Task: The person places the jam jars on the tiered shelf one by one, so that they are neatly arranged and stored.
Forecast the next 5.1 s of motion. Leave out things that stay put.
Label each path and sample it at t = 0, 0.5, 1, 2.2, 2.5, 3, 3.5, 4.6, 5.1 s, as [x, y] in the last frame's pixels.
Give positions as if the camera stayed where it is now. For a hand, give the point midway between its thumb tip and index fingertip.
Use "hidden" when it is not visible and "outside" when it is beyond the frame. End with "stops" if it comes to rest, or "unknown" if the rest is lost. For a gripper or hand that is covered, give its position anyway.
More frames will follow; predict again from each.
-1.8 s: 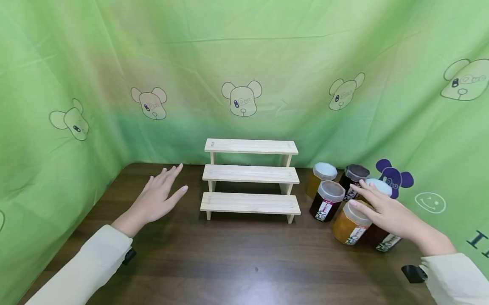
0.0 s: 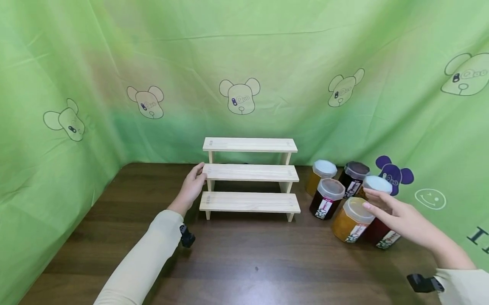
orange jam jar with yellowish lid: [354, 220] [354, 220] [354, 220] [349, 220] [348, 218] [347, 207] [331, 191] [270, 148] [254, 132]
right hand: [379, 198] [374, 204] [371, 210] [358, 220] [358, 219] [356, 209] [341, 192] [279, 151] [263, 136]

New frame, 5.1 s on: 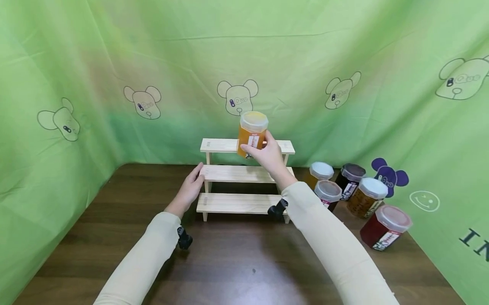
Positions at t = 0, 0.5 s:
orange jam jar with yellowish lid: [252, 134] [242, 129]
right hand: [261, 138] [252, 132]

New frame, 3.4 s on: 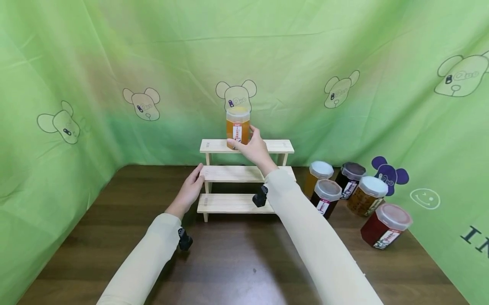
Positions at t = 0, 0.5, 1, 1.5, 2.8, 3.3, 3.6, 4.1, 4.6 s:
right hand: [253, 132] [260, 137] [283, 141] [315, 149] [339, 187] [338, 197] [338, 198] [336, 197] [336, 195]

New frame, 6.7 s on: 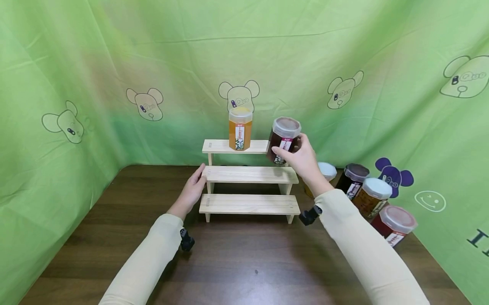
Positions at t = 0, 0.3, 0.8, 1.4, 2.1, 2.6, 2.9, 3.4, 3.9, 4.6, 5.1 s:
dark purple jam jar with pink-topped label: [283, 141] [276, 132] [269, 130] stops
right hand: [296, 140] [289, 131] [283, 128] [279, 127] [280, 128] [280, 128] [281, 129] [281, 132] [297, 134] [332, 140] [336, 150]

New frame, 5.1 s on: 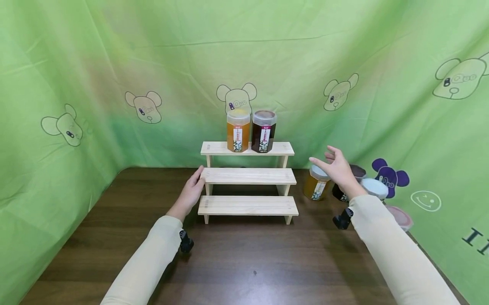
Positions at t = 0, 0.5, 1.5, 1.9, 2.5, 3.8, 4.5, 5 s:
amber jam jar with pale blue lid: [317, 183] [317, 183] [319, 182] [319, 182] [321, 178] [311, 162] [276, 162] [251, 164]
right hand: [333, 151] [335, 164] [330, 183] [330, 183] [332, 180] [322, 162] [287, 163] [263, 165]

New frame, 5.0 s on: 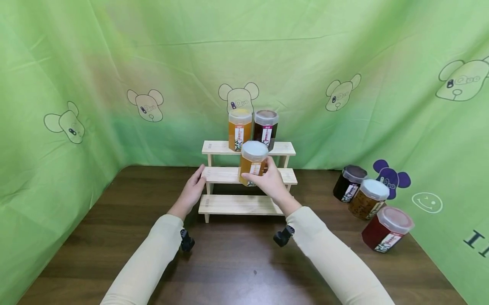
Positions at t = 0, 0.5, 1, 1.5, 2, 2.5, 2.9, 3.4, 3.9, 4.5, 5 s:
amber jam jar with pale blue lid: [253, 164] [240, 162] stops
right hand: [264, 165] [251, 163] [251, 161] [250, 161] [251, 161] [251, 160] [252, 160] [253, 160] [259, 161] [286, 169] [326, 178]

